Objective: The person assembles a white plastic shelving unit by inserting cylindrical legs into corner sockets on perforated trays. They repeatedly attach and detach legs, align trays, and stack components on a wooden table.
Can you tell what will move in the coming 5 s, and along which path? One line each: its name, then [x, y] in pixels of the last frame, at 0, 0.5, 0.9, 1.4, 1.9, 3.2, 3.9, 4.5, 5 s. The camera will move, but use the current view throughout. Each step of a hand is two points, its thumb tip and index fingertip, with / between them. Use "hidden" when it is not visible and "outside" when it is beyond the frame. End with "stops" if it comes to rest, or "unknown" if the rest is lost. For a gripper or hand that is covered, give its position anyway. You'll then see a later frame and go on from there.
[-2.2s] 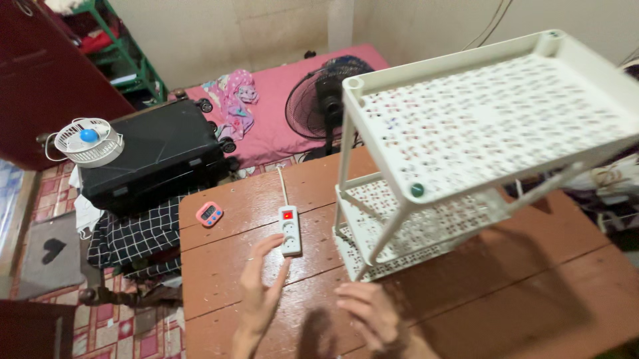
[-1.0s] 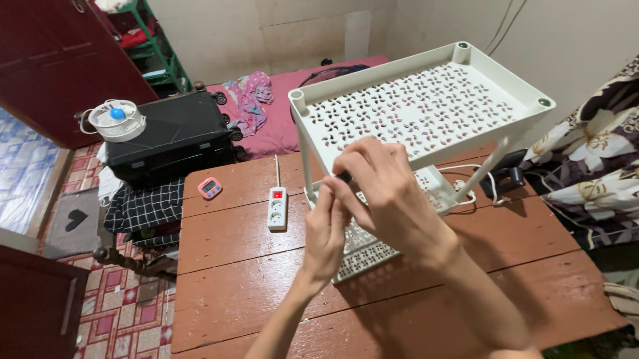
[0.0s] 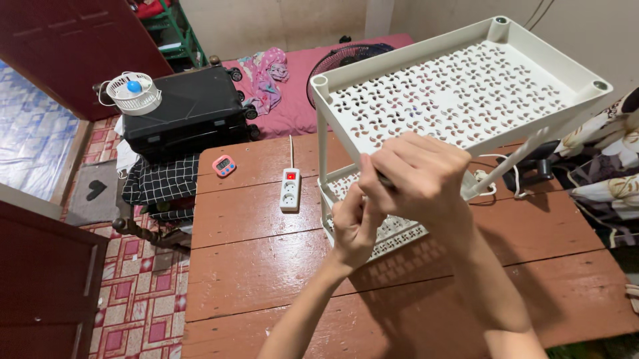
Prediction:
white perforated tray with green corner caps: [451, 98] [437, 111] [378, 131] [392, 135] [409, 134] [364, 158] [443, 124] [510, 142] [480, 145]
white plastic shelving unit: [394, 204] [396, 216] [379, 227] [395, 233] [429, 236] [402, 244] [427, 231] [418, 273] [380, 259]
white plastic tube leg: hidden [343, 215] [275, 220] [305, 229] [318, 217] hidden [325, 238] [403, 279] [403, 279]
white plastic tube leg: [321, 148] [319, 156] hidden hidden hidden hidden [344, 207] [328, 185] [322, 204]
white plastic tube leg: [507, 165] [497, 202] [490, 225] [498, 237] [522, 244] hidden [543, 215] hidden hidden
left hand: [376, 197]/[379, 198] [347, 202]/[360, 196] [348, 200]/[327, 184] [553, 198]/[569, 165] [508, 207]/[534, 177] [542, 122]/[489, 107] [290, 173]/[288, 156] [335, 223]/[324, 199] [316, 162]/[333, 145]
right hand: [367, 151]/[382, 169] [441, 142]/[445, 128] [574, 185]/[530, 168] [568, 200]/[529, 211] [583, 218]/[517, 210] [522, 131]/[474, 137] [501, 196]/[510, 179] [384, 215]/[390, 173] [299, 133]/[338, 150]

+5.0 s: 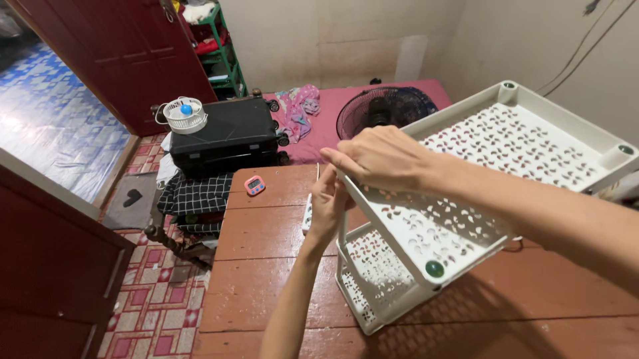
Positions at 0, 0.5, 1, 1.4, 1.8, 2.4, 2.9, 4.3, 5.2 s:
white perforated tray with green corner caps: [479, 175] [481, 195] [415, 198] [273, 215] [242, 260] [280, 288] stops
white plastic shelving unit: [389, 269] [390, 280] [406, 251] [417, 231] [417, 231] [405, 233] [407, 229] stops
white plastic tube leg: [406, 280] [406, 280] [406, 280] [406, 280] [406, 280] [417, 265] [405, 261] [304, 306] [289, 281]
white plastic tube leg: [341, 219] [343, 231] [342, 203] [341, 180] stops
left hand: [339, 182]/[355, 169] [349, 192]/[356, 176] [317, 272]/[312, 225] [216, 328]/[186, 275] [230, 332]/[216, 313] [261, 334]/[252, 330] [375, 307]/[364, 276] [302, 322]/[316, 303] [299, 292]/[269, 274]
right hand: [327, 156]/[358, 173] [335, 161]/[363, 183] [257, 223]/[301, 233] [226, 293]/[171, 254] [379, 346]/[347, 310] [400, 296]/[393, 278] [393, 300]/[377, 279] outside [349, 287]/[331, 276]

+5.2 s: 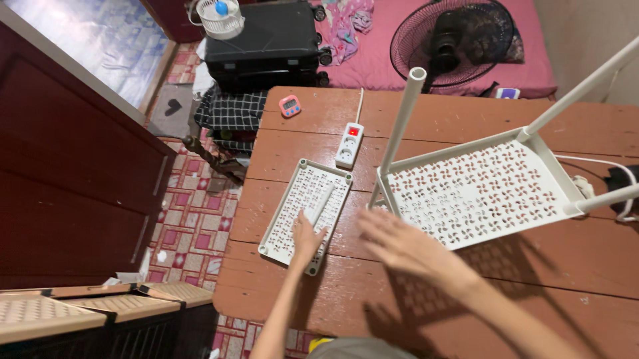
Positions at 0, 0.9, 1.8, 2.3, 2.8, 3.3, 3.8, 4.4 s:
white plastic shelving unit: [471, 191] [473, 200] [469, 192] [469, 192] [469, 192] [473, 193] [436, 193] [436, 193]
white plastic tube leg: [318, 214] [331, 224] stops
white plastic tube leg: [400, 123] [404, 133] [366, 205] [312, 216] [346, 229] stops
white plastic tube leg: [609, 197] [609, 197] [609, 197] [609, 197] [609, 197] [609, 197] outside outside
left hand: [327, 228]/[299, 207] [389, 191]/[389, 169] [321, 225]/[349, 210] [306, 226]/[301, 220] [312, 216]/[302, 202] [435, 255]/[439, 239] [481, 239]/[489, 211] [475, 231]/[488, 215]
right hand: [382, 246]/[364, 232] [389, 176]/[394, 174] [351, 309]/[363, 290] [344, 307]/[336, 292] [436, 286]/[434, 272] [588, 246]/[634, 239] [579, 231]/[545, 230] [599, 240]/[555, 243]

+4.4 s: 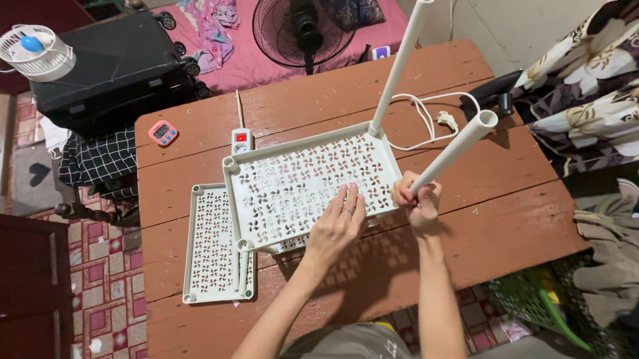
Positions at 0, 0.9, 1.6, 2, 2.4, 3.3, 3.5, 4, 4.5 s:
white plastic shelving unit: [310, 187] [310, 185] [318, 189] [318, 189] [318, 189] [314, 183] [313, 184] [314, 184] [317, 171]
white plastic tube leg: [447, 158] [467, 115] [244, 221] [223, 238] [208, 248] stops
white plastic tube leg: [399, 65] [399, 65] [399, 65] [399, 65] [399, 65] [414, 51] [423, 49] [451, 56] [403, 77]
left hand: [351, 212]/[356, 194] [365, 220]/[355, 195] [248, 251]/[258, 243] [222, 263]/[214, 253] [202, 249]/[189, 239] [336, 204]/[335, 183] [336, 205]/[335, 184] [335, 209]/[338, 184] [369, 223]/[358, 180]
right hand: [433, 191]/[412, 200] [456, 171]/[432, 197] [285, 281]/[278, 263] [373, 237]/[369, 229] [438, 180]/[447, 170] [376, 91]/[375, 116] [374, 84]/[380, 114] [381, 101]/[400, 123] [389, 156]/[394, 165]

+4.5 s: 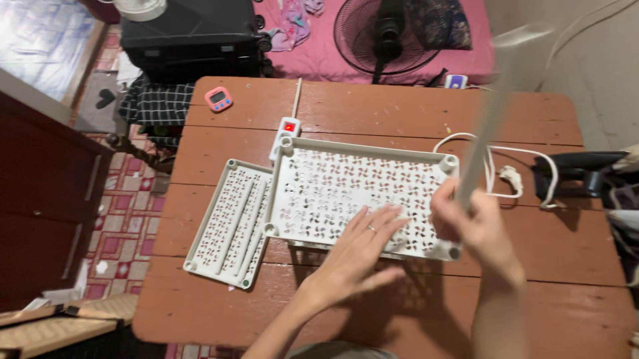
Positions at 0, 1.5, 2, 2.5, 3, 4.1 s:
white plastic shelving unit: [361, 197] [371, 202] [384, 222] [395, 231] [395, 231] [384, 212]
white plastic tube leg: [489, 125] [226, 218] stops
left hand: [398, 270]/[402, 221] [273, 203]/[293, 200] [288, 212]/[295, 203] [277, 218]/[307, 209] [286, 214]/[309, 223] [282, 235]/[287, 227]
right hand: [442, 204]/[444, 215] [319, 186]/[320, 172] [264, 193]/[285, 185] [275, 205]/[303, 217] [279, 221]/[304, 225] [276, 171]/[297, 168]

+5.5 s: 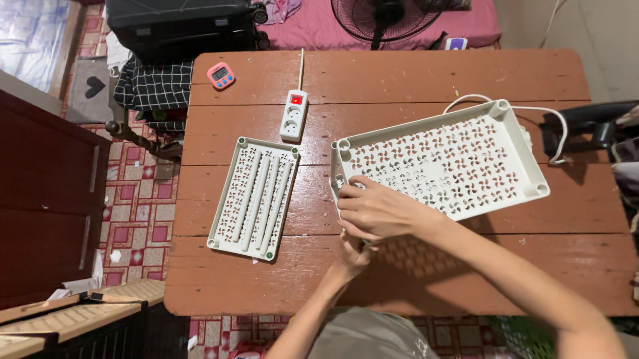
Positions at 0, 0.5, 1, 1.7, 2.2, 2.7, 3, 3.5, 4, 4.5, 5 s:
white plastic shelving unit: [439, 170] [439, 169] [440, 168] [417, 159] [397, 157] [400, 148] [398, 149] [392, 142] [383, 149] [356, 176] [360, 173]
left hand: [374, 238]/[378, 235] [368, 230]/[369, 223] [351, 229]/[360, 223] [337, 182]/[326, 173] [459, 209]/[469, 199] [461, 197]/[465, 193] [456, 203]/[461, 198] [408, 227]/[400, 196] [474, 198]/[460, 175] [480, 230]/[432, 208] [491, 199]/[449, 196]
right hand: [344, 230]/[354, 222] [344, 211]/[363, 205] [334, 204]/[356, 201] [541, 225]/[542, 213] [471, 224]/[459, 212] [484, 213]/[457, 203] [482, 217]/[455, 203] [424, 234]/[420, 242] [479, 171]/[455, 158] [447, 232]/[425, 221] [450, 210]/[427, 201]

